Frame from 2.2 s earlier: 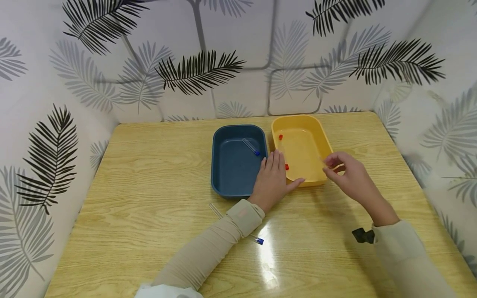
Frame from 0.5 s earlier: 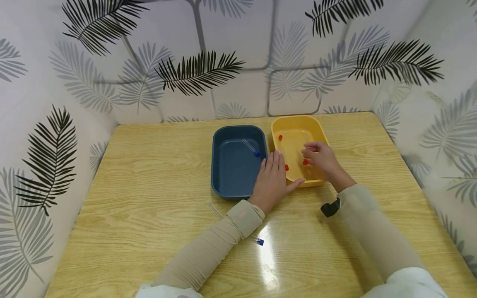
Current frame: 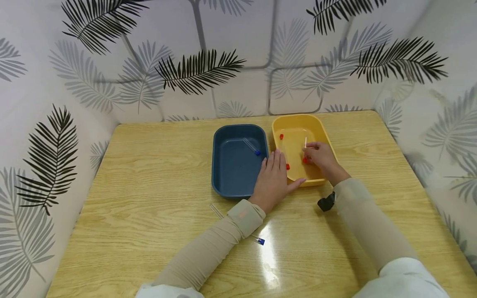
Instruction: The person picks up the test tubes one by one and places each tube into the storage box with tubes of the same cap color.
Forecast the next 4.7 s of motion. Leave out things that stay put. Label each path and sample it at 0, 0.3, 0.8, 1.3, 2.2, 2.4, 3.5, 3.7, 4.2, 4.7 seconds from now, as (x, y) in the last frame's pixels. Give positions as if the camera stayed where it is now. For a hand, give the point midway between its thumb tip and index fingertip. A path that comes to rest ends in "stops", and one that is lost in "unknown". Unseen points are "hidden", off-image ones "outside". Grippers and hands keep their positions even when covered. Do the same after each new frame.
clear test tube with red cap: (306, 151) (305, 151) (304, 153) (304, 154) (290, 151) stops
right hand: (300, 147) (300, 148) (300, 150) (299, 150) (299, 149) (299, 149) (297, 146) (295, 141) (278, 152) (262, 168)

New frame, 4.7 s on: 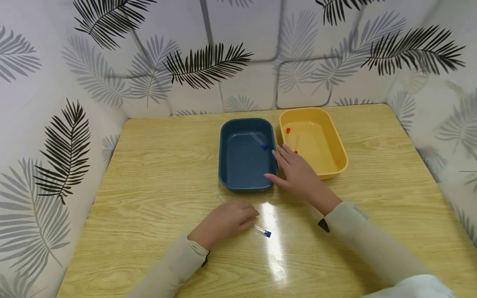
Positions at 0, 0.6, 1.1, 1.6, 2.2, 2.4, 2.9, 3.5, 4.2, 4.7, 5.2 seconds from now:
clear test tube with blue cap: (259, 229) (260, 228) (261, 226) (263, 224) (259, 212) (256, 202) (249, 176) (245, 160) (252, 153) (252, 157) (251, 160)
left hand: (257, 213) (260, 221) (261, 221) (263, 219) (259, 209) (257, 199) (250, 175) (247, 156) (253, 149) (254, 152) (253, 156)

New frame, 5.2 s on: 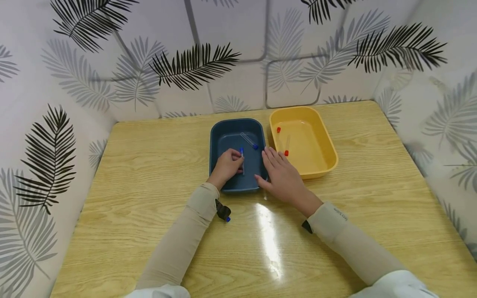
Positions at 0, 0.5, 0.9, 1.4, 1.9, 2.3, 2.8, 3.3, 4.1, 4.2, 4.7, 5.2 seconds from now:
clear test tube with blue cap: (242, 161) (243, 162) (243, 163) (243, 163) (243, 163) (257, 165) stops
left hand: (244, 156) (244, 158) (244, 159) (245, 159) (245, 159) (245, 159) (246, 159) (246, 159) (244, 160) (242, 161) (222, 173) (220, 195)

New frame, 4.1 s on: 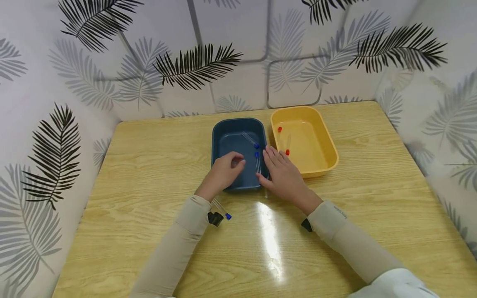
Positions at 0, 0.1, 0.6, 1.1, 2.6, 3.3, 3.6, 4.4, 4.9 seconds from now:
clear test tube with blue cap: (221, 209) (221, 209) (221, 209) (221, 209) (221, 209) (222, 210) (223, 210) (230, 216) (235, 214)
left hand: (245, 159) (243, 160) (224, 171) (222, 193) (225, 205) (225, 206) (226, 207) (232, 212) (236, 210)

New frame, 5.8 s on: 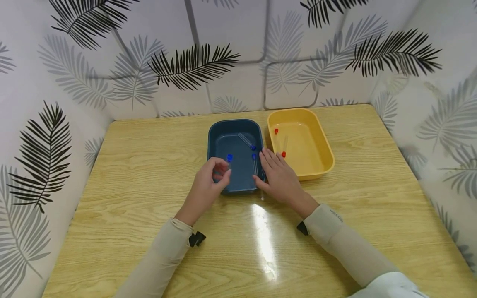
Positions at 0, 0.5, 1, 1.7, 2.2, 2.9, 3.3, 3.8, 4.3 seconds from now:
clear test tube with blue cap: (227, 169) (234, 155) (235, 156) (237, 158) (238, 159) (238, 160) (239, 161) (251, 162) (251, 162)
left hand: (232, 168) (236, 154) (237, 153) (237, 155) (238, 155) (239, 156) (239, 156) (239, 154) (242, 151)

